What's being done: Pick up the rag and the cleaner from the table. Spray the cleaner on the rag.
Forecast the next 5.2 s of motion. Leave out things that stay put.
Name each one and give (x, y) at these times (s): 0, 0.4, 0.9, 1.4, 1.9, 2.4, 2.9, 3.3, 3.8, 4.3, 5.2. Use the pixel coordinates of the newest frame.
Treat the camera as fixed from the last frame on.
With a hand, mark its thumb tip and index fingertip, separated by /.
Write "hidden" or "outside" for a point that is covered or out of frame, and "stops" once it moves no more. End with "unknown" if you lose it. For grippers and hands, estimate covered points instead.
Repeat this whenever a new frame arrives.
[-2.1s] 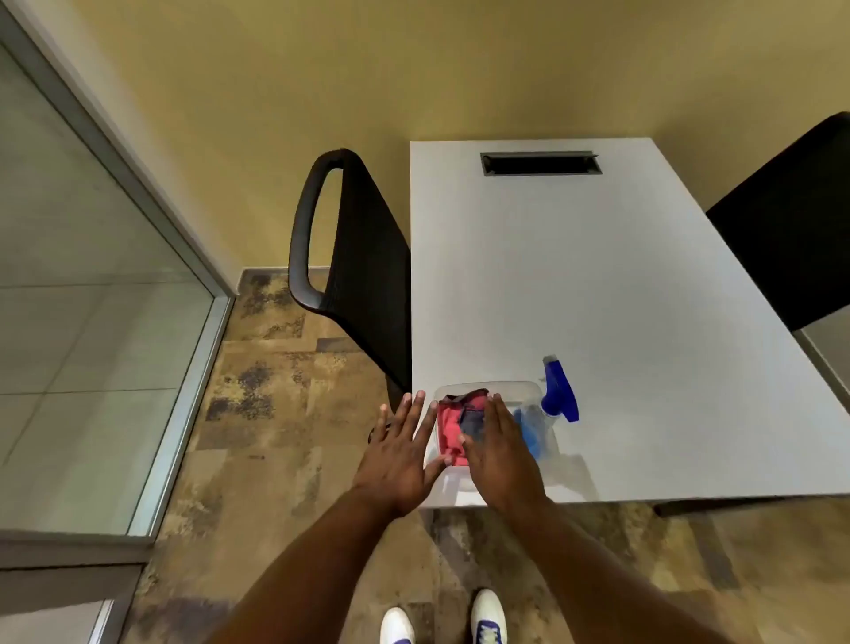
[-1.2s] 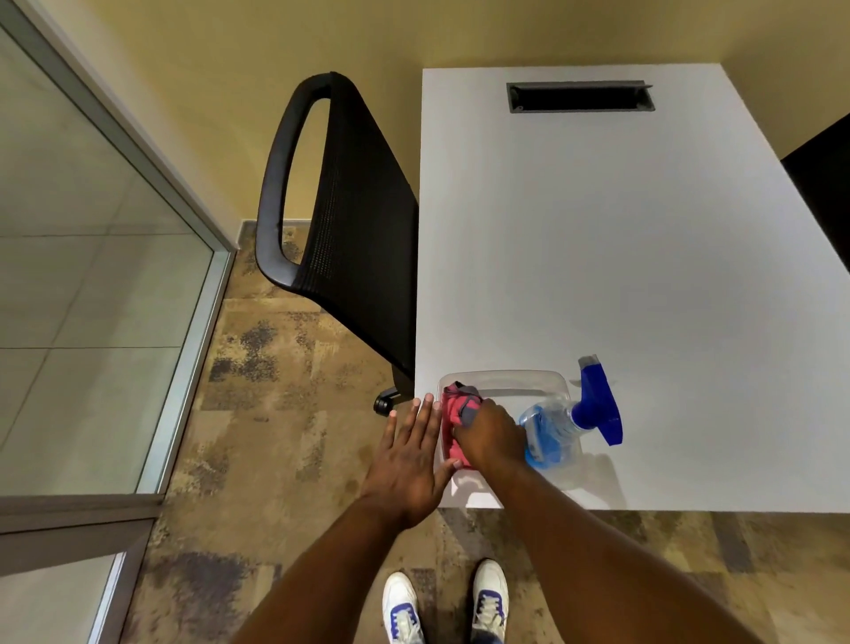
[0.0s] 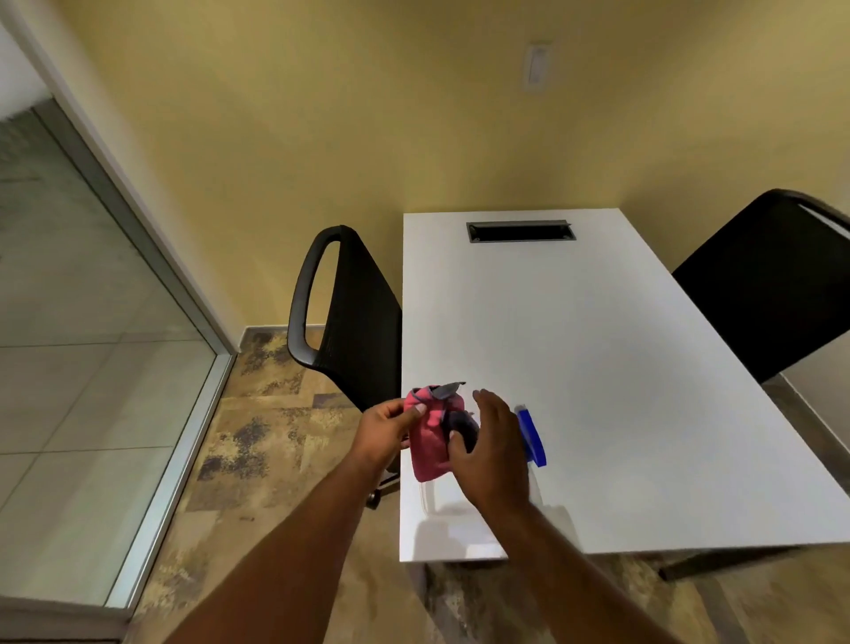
pink and gray rag: (437, 429) (449, 421) (448, 420) (416, 322) (327, 172) (300, 181) (288, 176) (308, 219) (377, 328) (423, 393) (452, 392)
blue cleaner spray bottle: (530, 449) (530, 449) (506, 468) (502, 425) (402, 359) (391, 340) (388, 396) (408, 418) (456, 432) (502, 465) (521, 498)
left hand: (420, 406)/(427, 405) (429, 396)/(435, 397) (424, 389)/(430, 397) (384, 280)/(390, 291) (290, 121)/(303, 139) (251, 119)/(268, 137) (225, 109)/(243, 126) (253, 162)/(266, 176) (344, 290)/(349, 299) (395, 359)/(400, 365) (424, 354)/(427, 362)
right hand: (450, 433)/(476, 396) (497, 441)/(537, 399) (496, 450)/(516, 426) (482, 359)/(494, 353) (331, 203)/(353, 210) (339, 182)/(356, 199) (313, 282)/(332, 271) (358, 309)/(378, 301) (433, 370)/(459, 353) (479, 422)/(507, 414) (488, 414)/(524, 369)

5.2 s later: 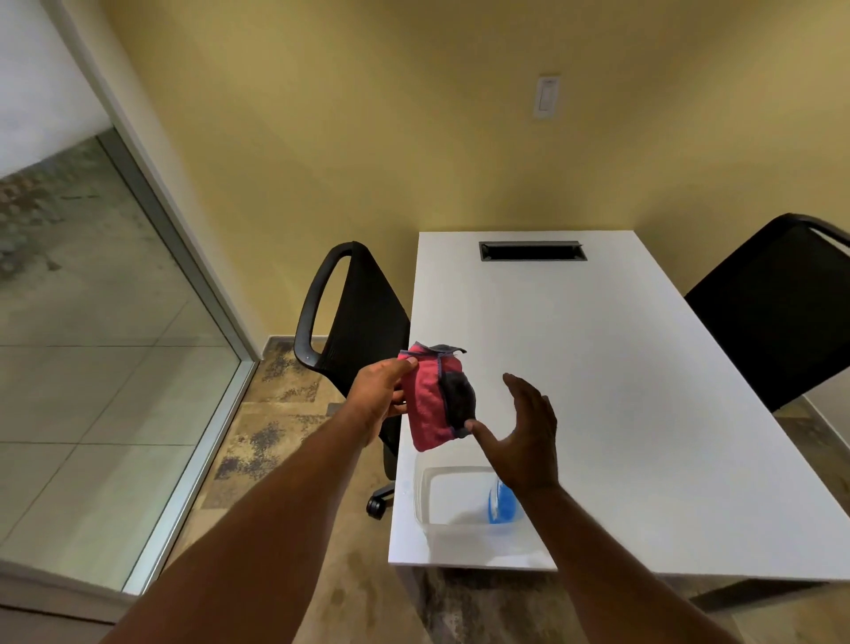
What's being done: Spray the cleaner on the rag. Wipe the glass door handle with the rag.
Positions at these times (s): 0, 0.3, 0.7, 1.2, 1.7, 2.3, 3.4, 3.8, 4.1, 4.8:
pink and gray rag: (436, 396) (415, 370) (328, 362) (99, 403) outside outside outside outside outside outside
left hand: (411, 359)/(416, 367) (389, 333)/(397, 346) (292, 322)/(305, 335) (5, 390)/(40, 386) outside outside outside outside outside outside
right hand: (467, 418)/(505, 378) (426, 372)/(455, 326) (310, 360)/(339, 307) (62, 393)/(102, 359) outside outside outside outside outside outside

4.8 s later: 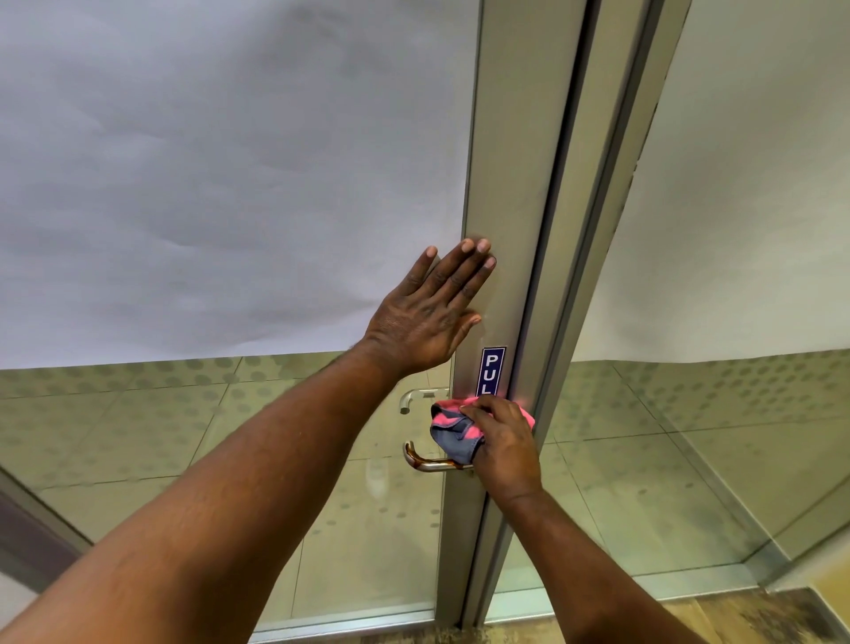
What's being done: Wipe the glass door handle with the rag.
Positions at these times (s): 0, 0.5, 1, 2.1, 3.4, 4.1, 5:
pink and gray rag: (465, 425) (477, 461) (453, 466) (498, 503) (483, 535) (511, 468) (473, 390)
left hand: (478, 309)/(482, 249) (479, 311)/(482, 250) (479, 311)/(482, 252) (484, 319)/(481, 253) (490, 510)/(507, 469) (488, 373)/(499, 311) (466, 304)/(481, 252)
right hand: (470, 444)/(468, 411) (472, 482)/(486, 433) (434, 484)/(435, 435) (512, 482)/(513, 460) (496, 487)/(503, 449) (520, 442)/(531, 447) (460, 411)/(473, 373)

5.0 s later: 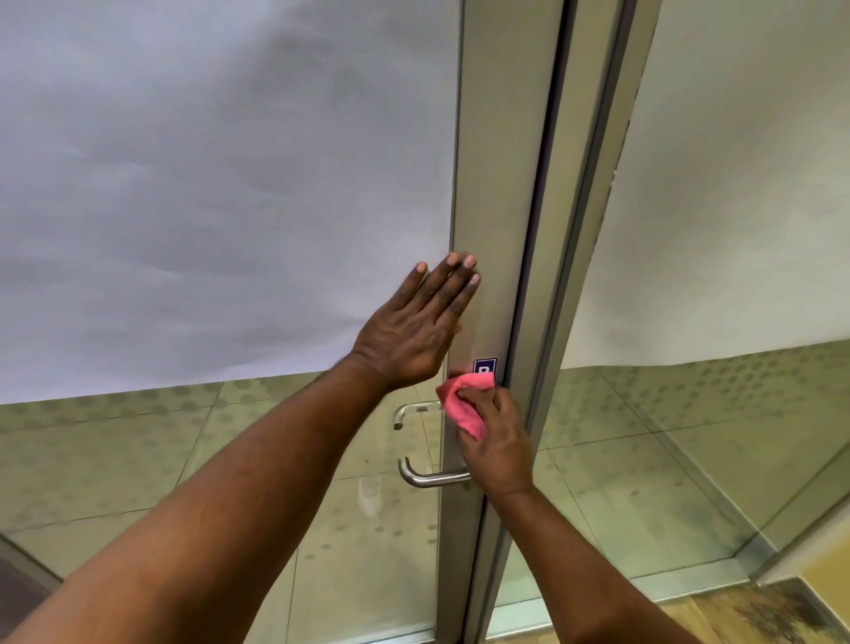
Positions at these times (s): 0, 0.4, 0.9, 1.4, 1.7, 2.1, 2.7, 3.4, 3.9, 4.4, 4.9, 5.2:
pink and gray rag: (466, 402) (468, 406) (471, 439) (435, 463) (416, 476) (453, 467) (463, 490) (402, 507) (405, 539) (475, 510) (524, 510) (545, 540)
left hand: (456, 318)/(469, 267) (463, 321)/(470, 267) (461, 321)/(468, 267) (461, 320)/(469, 267) (462, 320)/(470, 268) (466, 324)/(469, 266) (468, 324)/(470, 267) (466, 324)/(468, 268) (469, 326)/(471, 268) (477, 410)/(466, 354) (525, 531)/(515, 493) (528, 533)/(541, 505)
right hand: (455, 424)/(465, 386) (461, 429)/(470, 393) (471, 466)/(471, 429) (424, 496)/(424, 459) (402, 519)/(394, 476) (456, 494)/(462, 444) (473, 489)/(482, 463) (409, 509)/(408, 487) (418, 539)/(410, 525) (486, 512)/(475, 486) (532, 510)/(539, 481) (578, 561)/(583, 524)

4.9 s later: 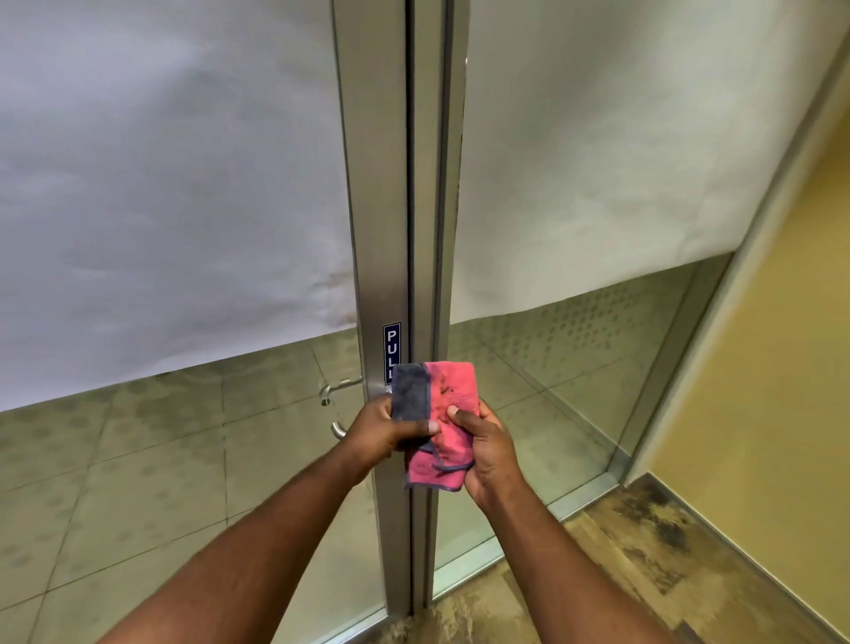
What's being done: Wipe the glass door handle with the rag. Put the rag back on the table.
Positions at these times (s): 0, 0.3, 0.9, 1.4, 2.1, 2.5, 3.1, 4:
pink and gray rag: (436, 420) (452, 434) (569, 481) outside outside outside outside outside
left hand: (438, 430)/(427, 410) (440, 432)/(446, 411) (538, 430)/(565, 460) outside outside outside outside outside
right hand: (440, 416)/(443, 401) (476, 442)/(475, 415) (613, 503)/(624, 492) outside outside outside outside outside

